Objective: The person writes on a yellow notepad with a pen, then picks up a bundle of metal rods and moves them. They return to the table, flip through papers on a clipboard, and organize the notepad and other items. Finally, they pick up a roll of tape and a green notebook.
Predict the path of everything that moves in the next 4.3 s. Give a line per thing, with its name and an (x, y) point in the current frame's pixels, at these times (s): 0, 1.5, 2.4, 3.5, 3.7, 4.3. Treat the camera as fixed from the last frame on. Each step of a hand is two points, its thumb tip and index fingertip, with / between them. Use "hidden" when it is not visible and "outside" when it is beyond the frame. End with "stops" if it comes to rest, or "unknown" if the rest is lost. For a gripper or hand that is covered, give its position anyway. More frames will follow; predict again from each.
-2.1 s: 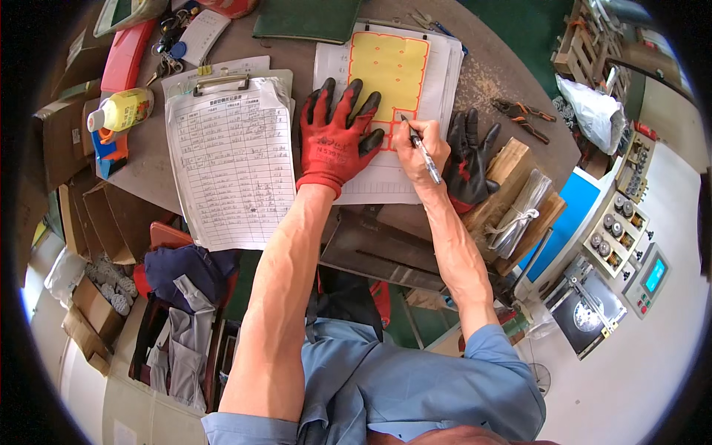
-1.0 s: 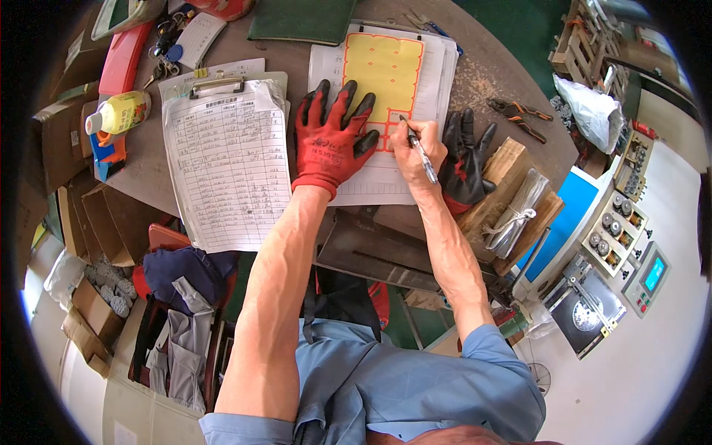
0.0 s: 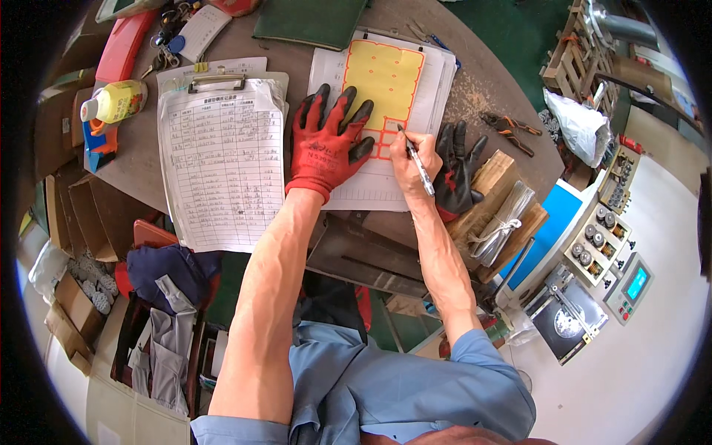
black and clear pen: (417, 160) (419, 162) (418, 162) (421, 143) (411, 155) (387, 295)
left hand: (366, 142)/(369, 108) (365, 143)/(370, 107) (367, 143)/(369, 108) (377, 138)/(376, 101) (380, 135)/(379, 99) (379, 130)/(376, 94)
right hand: (398, 133)/(409, 137) (402, 133)/(411, 139) (401, 133)/(411, 138) (409, 117)/(418, 111) (403, 130)/(408, 120) (378, 279)/(387, 269)

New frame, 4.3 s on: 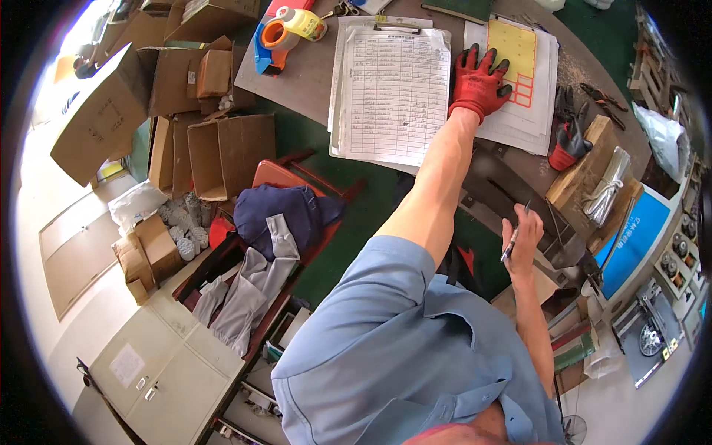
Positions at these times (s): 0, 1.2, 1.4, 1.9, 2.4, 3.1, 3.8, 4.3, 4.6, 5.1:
black and clear pen: (514, 237) (505, 247) (507, 246) (510, 248) (510, 249) (508, 240) (503, 237) (542, 208) (553, 136) (532, 112)
left hand: (510, 93)/(506, 65) (511, 90)/(508, 64) (512, 90)/(509, 64) (514, 87)/(508, 65) (515, 84)/(509, 62) (508, 172)/(513, 147) (496, 190)/(506, 167) (497, 94)/(496, 64) (501, 90)/(499, 60) unknown
right hand: (507, 222)/(519, 206) (499, 238)/(508, 224) (501, 239)/(508, 224) (505, 240)/(509, 222) (504, 244)/(508, 224) (502, 238)/(507, 218) (497, 235)/(503, 216) (530, 192)/(538, 176) (543, 118)/(542, 108) (518, 93)/(526, 92)

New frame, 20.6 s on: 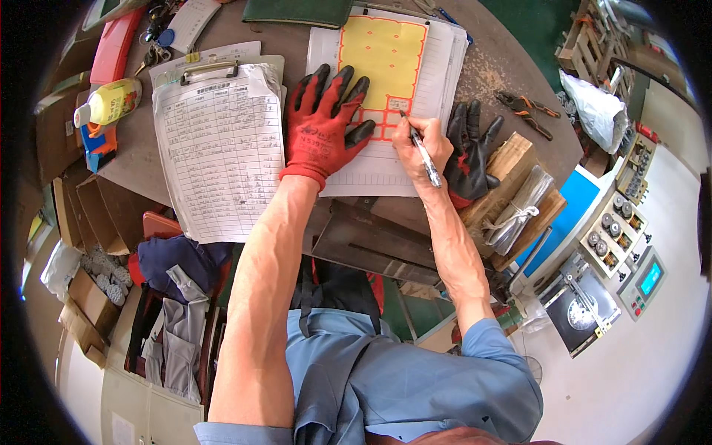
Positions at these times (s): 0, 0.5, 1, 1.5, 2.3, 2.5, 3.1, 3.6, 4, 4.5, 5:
black and clear pen: (421, 147) (421, 146) (426, 146) (406, 128) (432, 211) (444, 261) (474, 284) (515, 295) (506, 281) (480, 285) (476, 279)
yellow sheet of red-bordered labels: (379, 78) (379, 78) (379, 78) (379, 78) (446, 158) (449, 235) (436, 298) (479, 320) (482, 310) (465, 300) (448, 280)
right hand: (401, 120)/(413, 123) (399, 120)/(412, 123) (411, 118)/(420, 119) (407, 101)/(419, 92) (446, 183)/(459, 181) (456, 230)/(472, 230) (469, 279)/(472, 258) (494, 295)/(509, 280) (489, 282)/(497, 268) (475, 271)/(489, 269) (471, 265)/(488, 260)

